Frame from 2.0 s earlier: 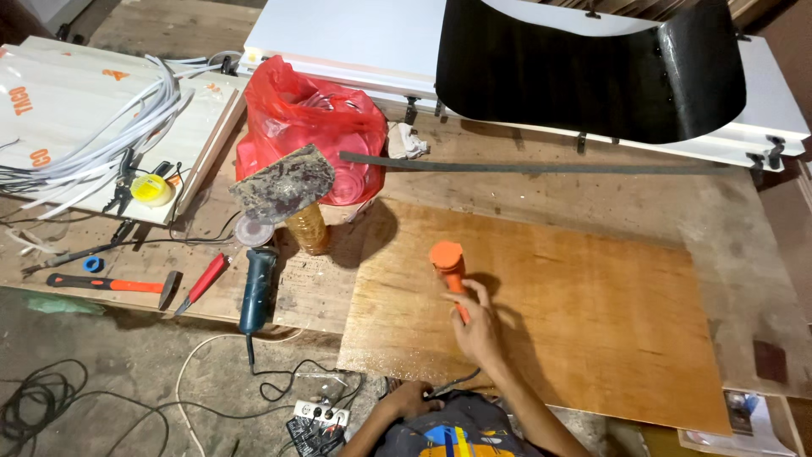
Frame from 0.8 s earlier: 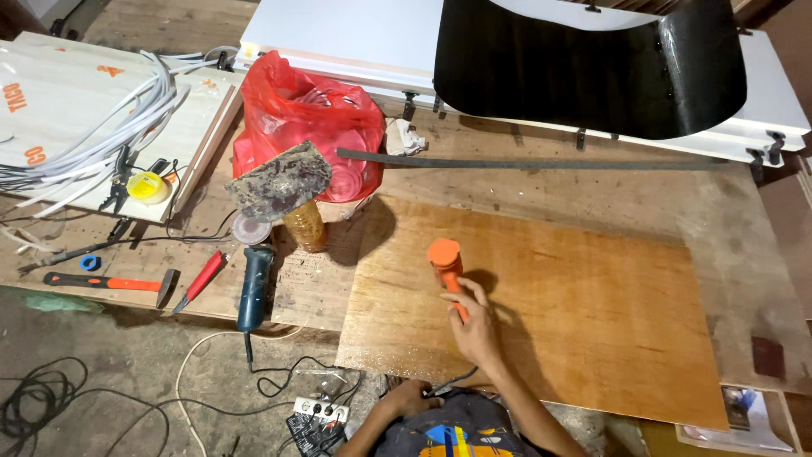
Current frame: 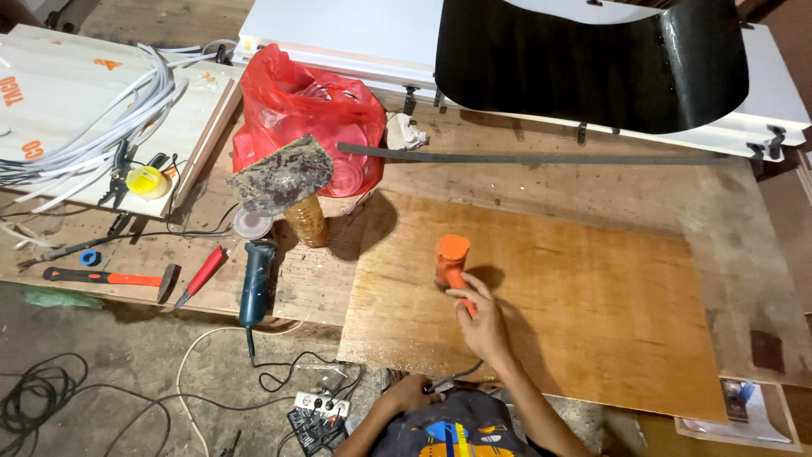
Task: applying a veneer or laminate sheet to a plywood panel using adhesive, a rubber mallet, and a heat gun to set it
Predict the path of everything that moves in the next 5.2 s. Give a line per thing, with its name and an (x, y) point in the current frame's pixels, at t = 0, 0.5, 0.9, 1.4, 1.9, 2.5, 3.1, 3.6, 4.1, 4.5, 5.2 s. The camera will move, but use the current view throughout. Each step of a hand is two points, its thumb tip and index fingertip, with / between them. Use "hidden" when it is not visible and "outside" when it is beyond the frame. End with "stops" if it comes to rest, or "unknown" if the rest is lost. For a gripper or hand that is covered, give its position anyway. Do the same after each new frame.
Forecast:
orange heat gun: (453, 264) (457, 261) (436, 257) (444, 237) (434, 270) (450, 266) (458, 265) (444, 279) (433, 287) (428, 318) (496, 332)
left hand: (446, 397)/(431, 398) (445, 398)/(430, 402) (444, 398)/(435, 400) (443, 396)/(433, 397) (443, 397)/(431, 399) (445, 399)/(435, 397) (444, 400)/(435, 400) (446, 402)/(433, 406) (440, 410)/(448, 396) (441, 340)/(446, 356) (433, 368)/(437, 378)
right hand: (458, 303)/(447, 294) (460, 303)/(448, 294) (443, 297)/(435, 284) (445, 278)/(438, 269) (454, 309)/(444, 300) (458, 305)/(450, 298) (463, 304)/(455, 298) (460, 318)/(449, 311) (451, 324)/(444, 311) (441, 363)/(445, 333) (472, 360)/(490, 342)

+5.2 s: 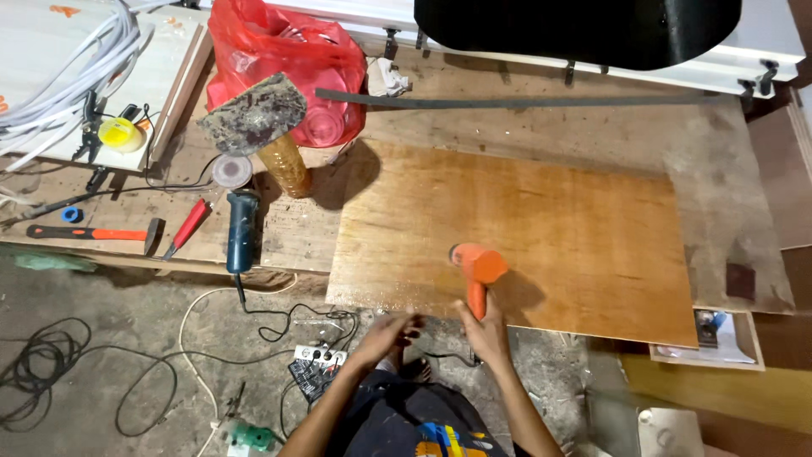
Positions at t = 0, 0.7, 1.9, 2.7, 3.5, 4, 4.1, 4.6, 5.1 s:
orange heat gun: (478, 272) (402, 265) (389, 237) (386, 229) (400, 192) (392, 202) (377, 220) (400, 177) (405, 168)
left hand: (416, 305)/(422, 316) (315, 288)/(349, 299) (319, 286)/(339, 302) (321, 286)/(339, 299) (319, 283)/(336, 295) (319, 283)/(336, 295) (319, 282)/(335, 296) (322, 281)/(336, 292) (329, 286)/(338, 294)
right hand: (454, 297)/(473, 282) (397, 299)/(402, 294) (384, 269)/(393, 253) (377, 258)/(394, 234) (388, 223)/(409, 202) (385, 237)/(396, 216) (382, 255)/(394, 228) (390, 209)/(405, 190) (383, 198)/(407, 178)

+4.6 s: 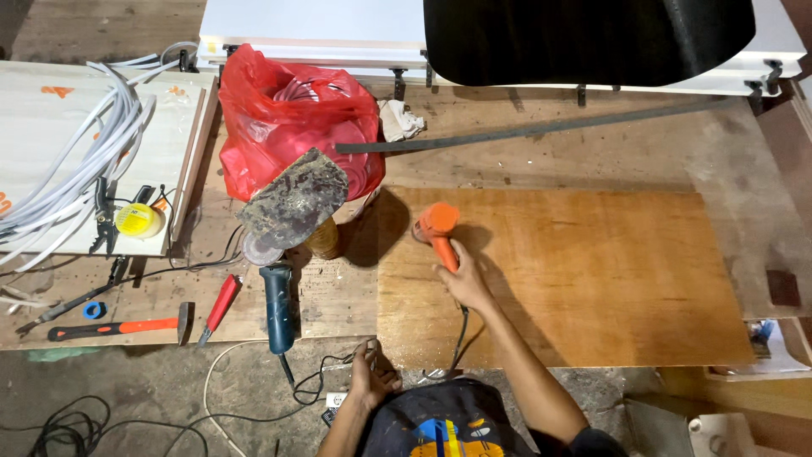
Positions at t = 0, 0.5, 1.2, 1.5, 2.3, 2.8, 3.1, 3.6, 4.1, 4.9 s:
orange heat gun: (438, 230) (441, 219) (418, 255) (446, 241) (442, 293) (463, 226) (438, 221) (443, 221) (454, 259) (459, 279)
left hand: (366, 342)/(377, 347) (373, 346)/(378, 349) (370, 343)/(380, 345) (372, 342)/(381, 344) (363, 339)/(376, 347) (365, 342)/(375, 348) (365, 342)/(377, 345) (374, 341)/(383, 341) (378, 343)/(388, 351) (383, 345)/(390, 348)
right hand: (434, 265)/(443, 241) (423, 253)/(444, 229) (422, 293)/(427, 266) (431, 276)/(454, 252) (450, 334)/(458, 295) (441, 260)/(465, 234) (426, 255)/(439, 231) (429, 255)/(451, 226) (443, 296)/(461, 266) (452, 324)/(471, 288)

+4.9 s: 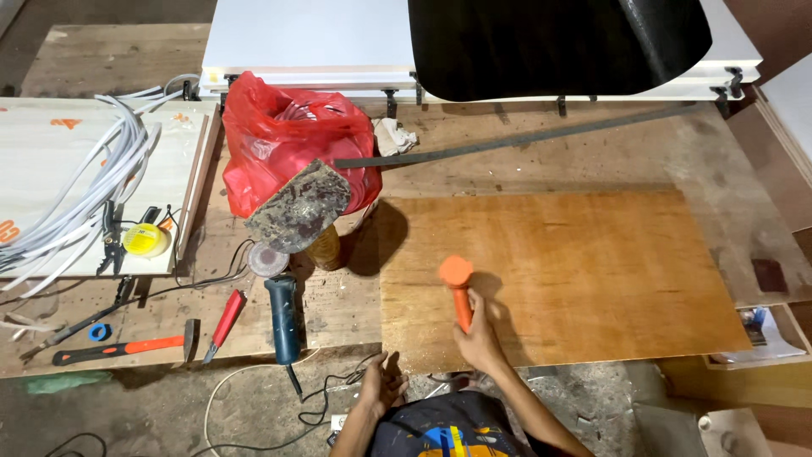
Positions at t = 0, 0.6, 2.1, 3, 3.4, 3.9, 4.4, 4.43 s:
orange heat gun: (458, 282) (461, 298) (536, 284) (536, 263) (534, 261) (556, 262) (558, 278) (562, 270)
left hand: (387, 354)/(394, 358) (377, 356)/(400, 368) (475, 359)/(503, 374) (483, 355)/(510, 373) (483, 357)/(509, 373) (497, 345)/(525, 373) stops
right hand: (454, 326)/(470, 290) (480, 343)/(480, 302) (559, 318)/(546, 287) (554, 297)/(545, 270) (546, 296)/(543, 265) (577, 297)/(566, 267) (581, 314)/(568, 282) (582, 306)/(574, 274)

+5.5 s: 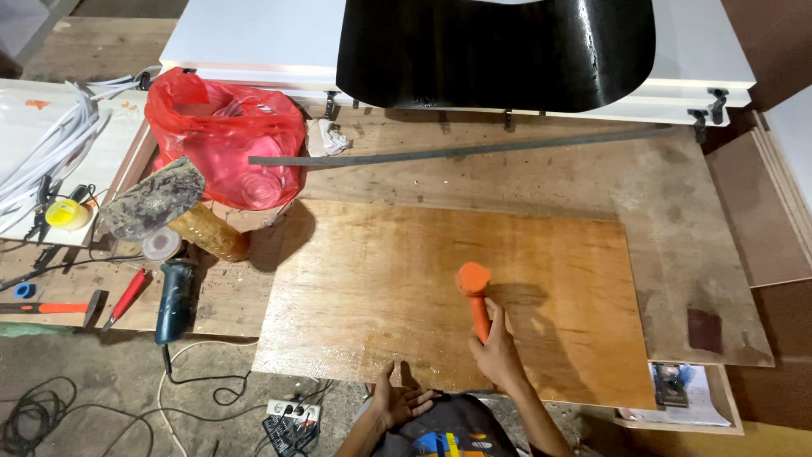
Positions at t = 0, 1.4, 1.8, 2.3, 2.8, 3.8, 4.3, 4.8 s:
orange heat gun: (475, 291) (452, 300) (463, 293) (447, 304) (452, 292) (466, 265) (482, 267) (490, 279)
left hand: (393, 362)/(419, 391) (397, 361)/(417, 390) (397, 366)/(420, 393) (400, 365)/(424, 391) (399, 365)/(418, 392) (399, 363)/(419, 392) (405, 366)/(422, 390) (409, 368)/(423, 388)
right hand: (475, 339)/(484, 302) (462, 346)/(466, 309) (470, 339)/(474, 303) (461, 348)/(462, 310) (455, 336)/(464, 300) (458, 307)/(474, 275) (473, 311)/(490, 277) (483, 327)/(499, 290)

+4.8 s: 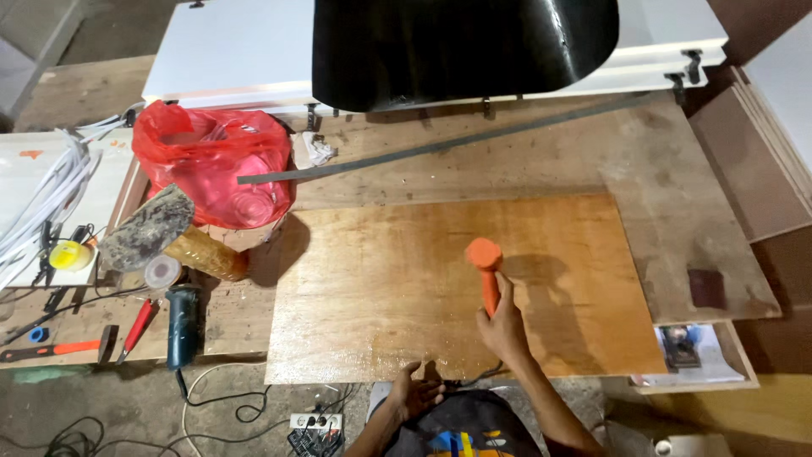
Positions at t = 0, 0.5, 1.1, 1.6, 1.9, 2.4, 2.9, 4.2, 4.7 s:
orange heat gun: (485, 264) (495, 316) (492, 328) (599, 311) (604, 327) (662, 327) (662, 365) (587, 221) (613, 214)
left hand: (420, 363)/(437, 381) (430, 367)/(446, 377) (441, 371)/(452, 375) (511, 365)/(520, 374) (531, 362)/(534, 376) (542, 355)/(537, 381) (541, 355)/(557, 381) (571, 328)/(581, 364) (570, 318)/(586, 356)
right hand: (483, 312)/(495, 274) (490, 361)/(504, 323) (496, 373)/(505, 336) (600, 359)/(609, 319) (619, 371)/(616, 331) (660, 370)/(671, 331) (667, 415)/(672, 369) (584, 257)/(597, 227) (601, 246)/(622, 220)

